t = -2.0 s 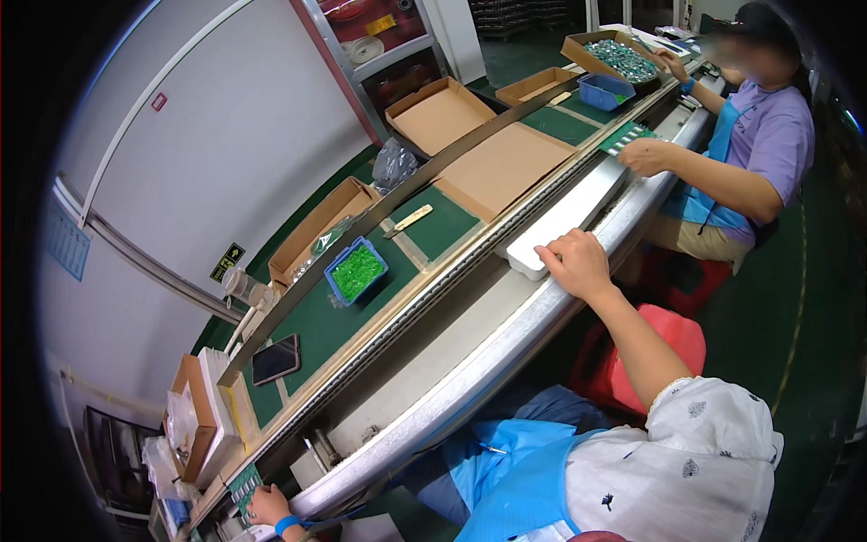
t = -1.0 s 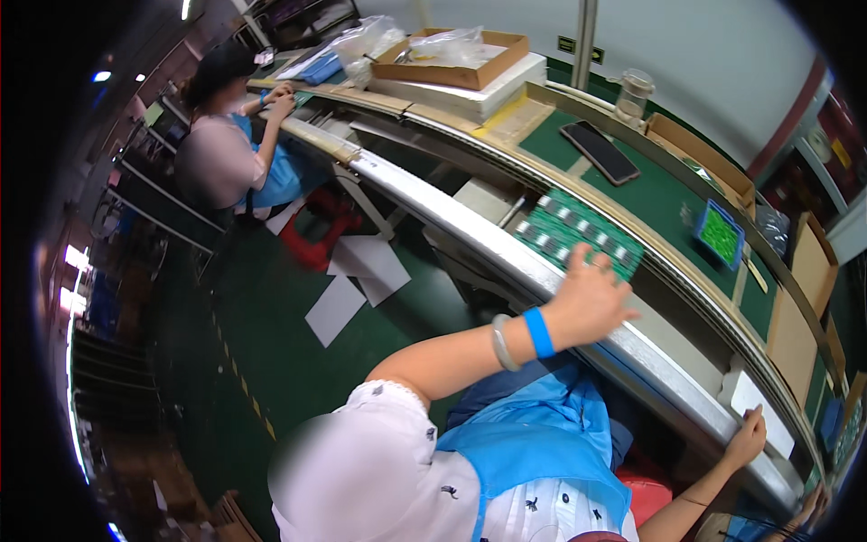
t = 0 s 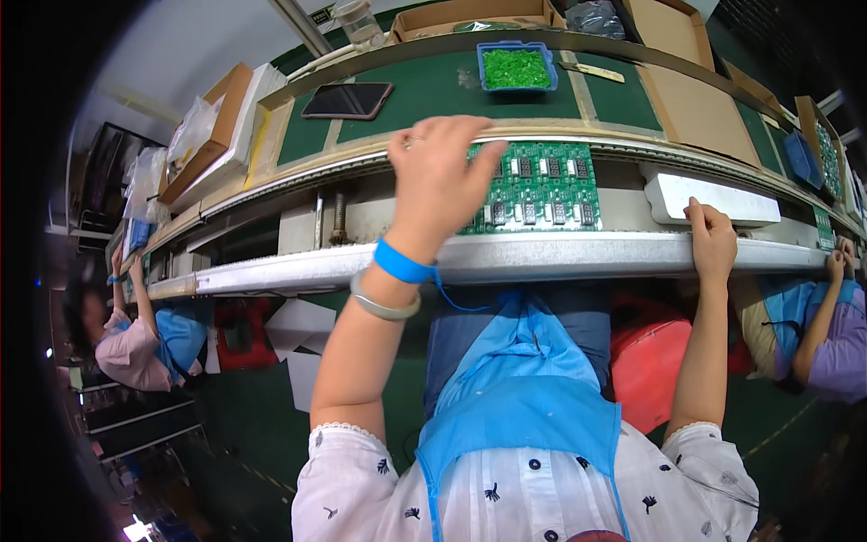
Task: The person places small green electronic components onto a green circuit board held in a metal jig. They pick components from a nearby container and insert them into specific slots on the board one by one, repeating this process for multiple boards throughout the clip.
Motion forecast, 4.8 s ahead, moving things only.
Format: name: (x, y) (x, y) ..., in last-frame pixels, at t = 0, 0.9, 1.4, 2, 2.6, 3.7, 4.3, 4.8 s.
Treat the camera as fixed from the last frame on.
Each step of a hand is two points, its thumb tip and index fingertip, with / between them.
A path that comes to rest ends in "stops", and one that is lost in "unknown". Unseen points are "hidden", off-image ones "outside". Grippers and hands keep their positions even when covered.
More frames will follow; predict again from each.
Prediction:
small green LED: hidden hidden (494, 90) (481, 142) stops
small green LED: hidden hidden (519, 88) (515, 138) (513, 151) hidden hidden hidden
left hand: (502, 151)/(494, 130) (505, 57)/(503, 58) (486, 80)/(492, 80) (472, 143)/(479, 140) stops
right hand: (692, 202)/(691, 209) (529, 66)/(531, 61) (527, 89)/(523, 83) (517, 136)/(511, 130) (523, 152)/(514, 140) (526, 165)/(495, 143) stops

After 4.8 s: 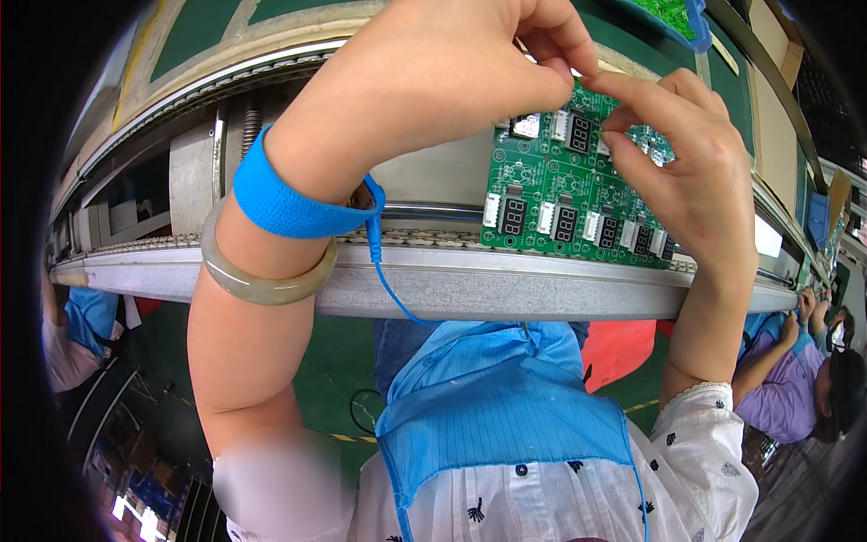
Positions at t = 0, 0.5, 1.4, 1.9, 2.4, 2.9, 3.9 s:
left hand: (581, 82)/(583, 79) (576, 84)/(582, 75) (562, 90)/(564, 74) (537, 97)/(554, 68) stops
right hand: (625, 135)/(593, 80) (625, 136)/(591, 78) (630, 126)/(612, 81) (621, 138)/(601, 101) (613, 127)/(598, 94) (622, 125)/(609, 97) (612, 125)/(608, 99)

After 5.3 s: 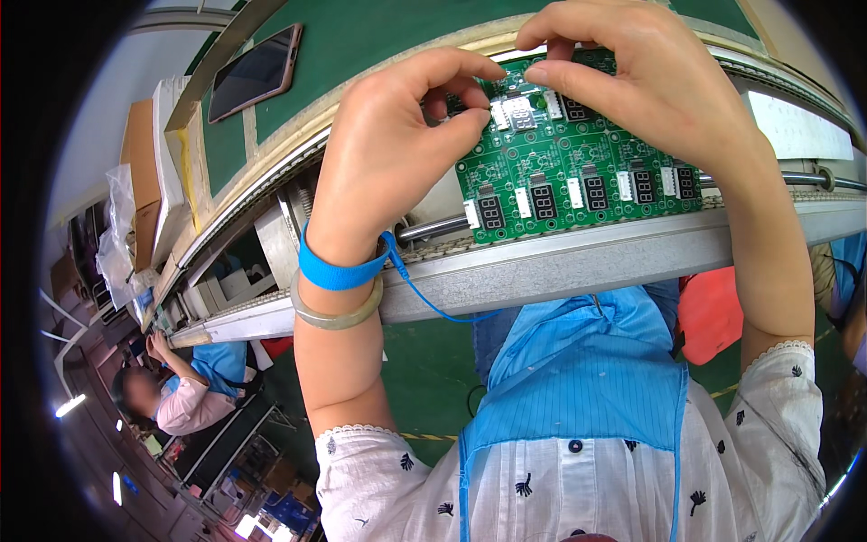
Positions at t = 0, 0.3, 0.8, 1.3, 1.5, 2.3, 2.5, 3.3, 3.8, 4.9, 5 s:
small green LED: hidden hidden hidden hidden hidden (647, 43) (646, 47) (635, 87) (633, 90) stops
small green LED: hidden hidden hidden hidden hidden (591, 35) (589, 37) (585, 43) (584, 48) (591, 88) (592, 90)
left hand: (473, 116)/(491, 76) (460, 64)/(461, 37) outside outside outside (572, 31)/(567, 20) (570, 33)/(566, 24) (570, 45)/(562, 42) (587, 44)/(567, 38) (574, 84)/(570, 70) (574, 86)/(569, 71)
right hand: (551, 70)/(543, 41) outside outside outside outside (653, 37)/(633, 25) (653, 43)/(638, 34) (653, 88)/(651, 76) (651, 87)/(651, 74) (659, 52)/(659, 44) (659, 51)/(657, 42)

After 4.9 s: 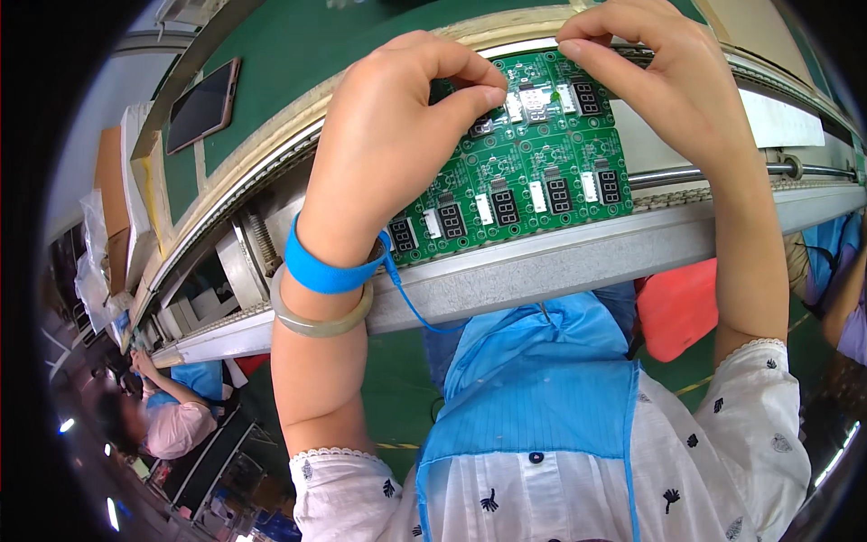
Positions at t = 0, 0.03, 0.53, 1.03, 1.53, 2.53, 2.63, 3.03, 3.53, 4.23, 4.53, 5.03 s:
small green LED: hidden hidden hidden hidden hidden (598, 7) (613, 37) (619, 66) (601, 87) (608, 90) stops
small green LED: hidden hidden hidden hidden hidden hidden hidden hidden hidden hidden (355, 25) (343, 113)
left hand: (487, 95)/(485, 80) (487, 97)/(484, 82) (479, 99)/(480, 86) (486, 104)/(481, 93) outside outside outside outside outside outside (338, 35)/(356, 17) (329, 123)/(337, 98)
right hand: (575, 49)/(578, 40) (575, 48)/(577, 38) (591, 47)/(591, 38) (597, 47)/(592, 35) outside (606, 0)/outside (630, 37)/(609, 25) (630, 70)/(612, 50) (620, 90)/(604, 73) (609, 18)/(597, 1) outside outside

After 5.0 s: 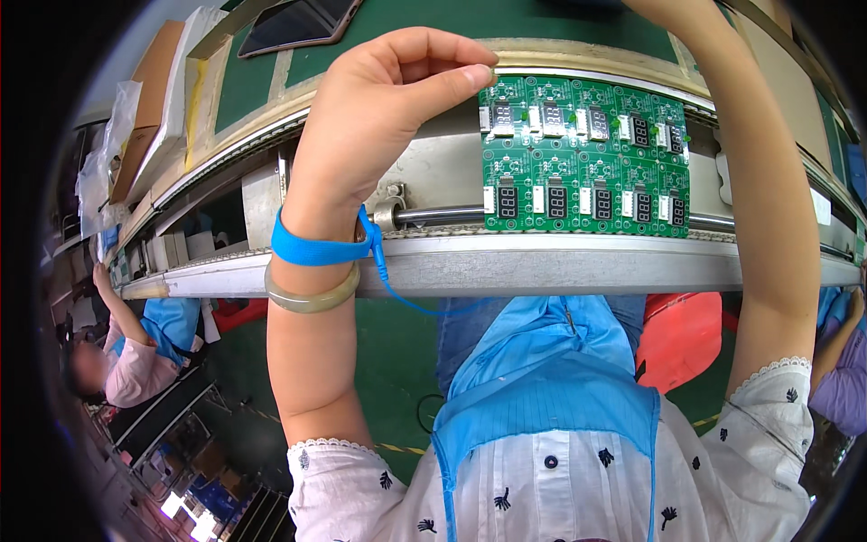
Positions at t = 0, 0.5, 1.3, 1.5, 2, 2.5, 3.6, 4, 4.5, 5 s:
small green LED: (493, 72) (501, 89) (500, 93) (502, 93) (507, 94) (516, 94) (506, 92) (504, 90) (513, 93) (529, 115)
small green LED: hidden hidden (611, 88) (604, 99) (577, 114) (575, 121) stops
left hand: (480, 73)/(488, 57) (490, 92)/(496, 76) (485, 101)/(497, 81) (490, 102)/(498, 77) (484, 98)/(492, 86) (498, 96)/(505, 84) (497, 97)/(503, 75) (494, 93)/(501, 74) (501, 95)/(506, 75) (510, 122)/(538, 99)
right hand: outside outside (627, 94)/(607, 67) (618, 101)/(608, 81) (591, 118)/(589, 101) (589, 128)/(594, 116) (597, 126)/(596, 115) (594, 125)/(593, 112) (597, 118)/(609, 106) (600, 113)/(618, 101)

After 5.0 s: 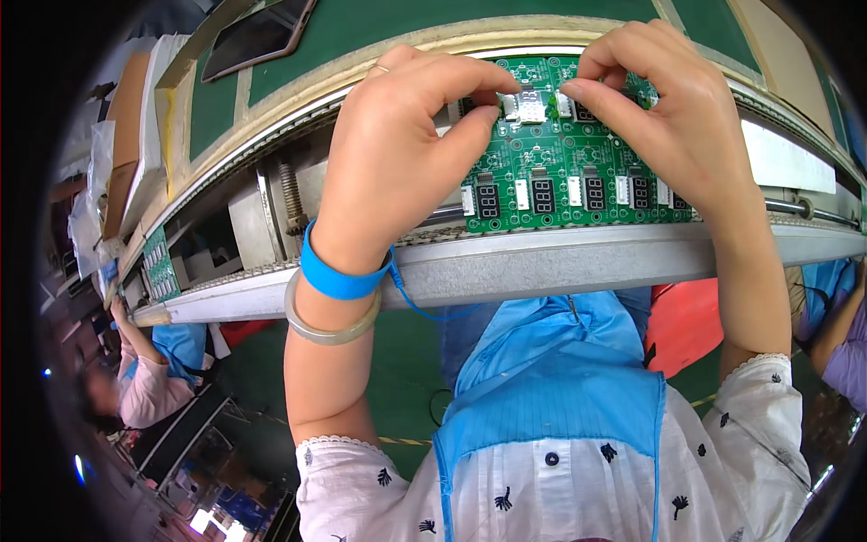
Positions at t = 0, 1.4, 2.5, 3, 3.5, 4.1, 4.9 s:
small green LED: hidden hidden hidden hidden hidden (676, 55) (667, 101)
left hand: (481, 113)/(508, 84) (486, 120)/(511, 97) outside outside outside (562, 41)/(559, 27) (549, 60)/(565, 38)
right hand: (580, 92)/(599, 76) (592, 88)/(607, 76) outside outside outside (688, 58)/(664, 40) (681, 111)/(664, 78)

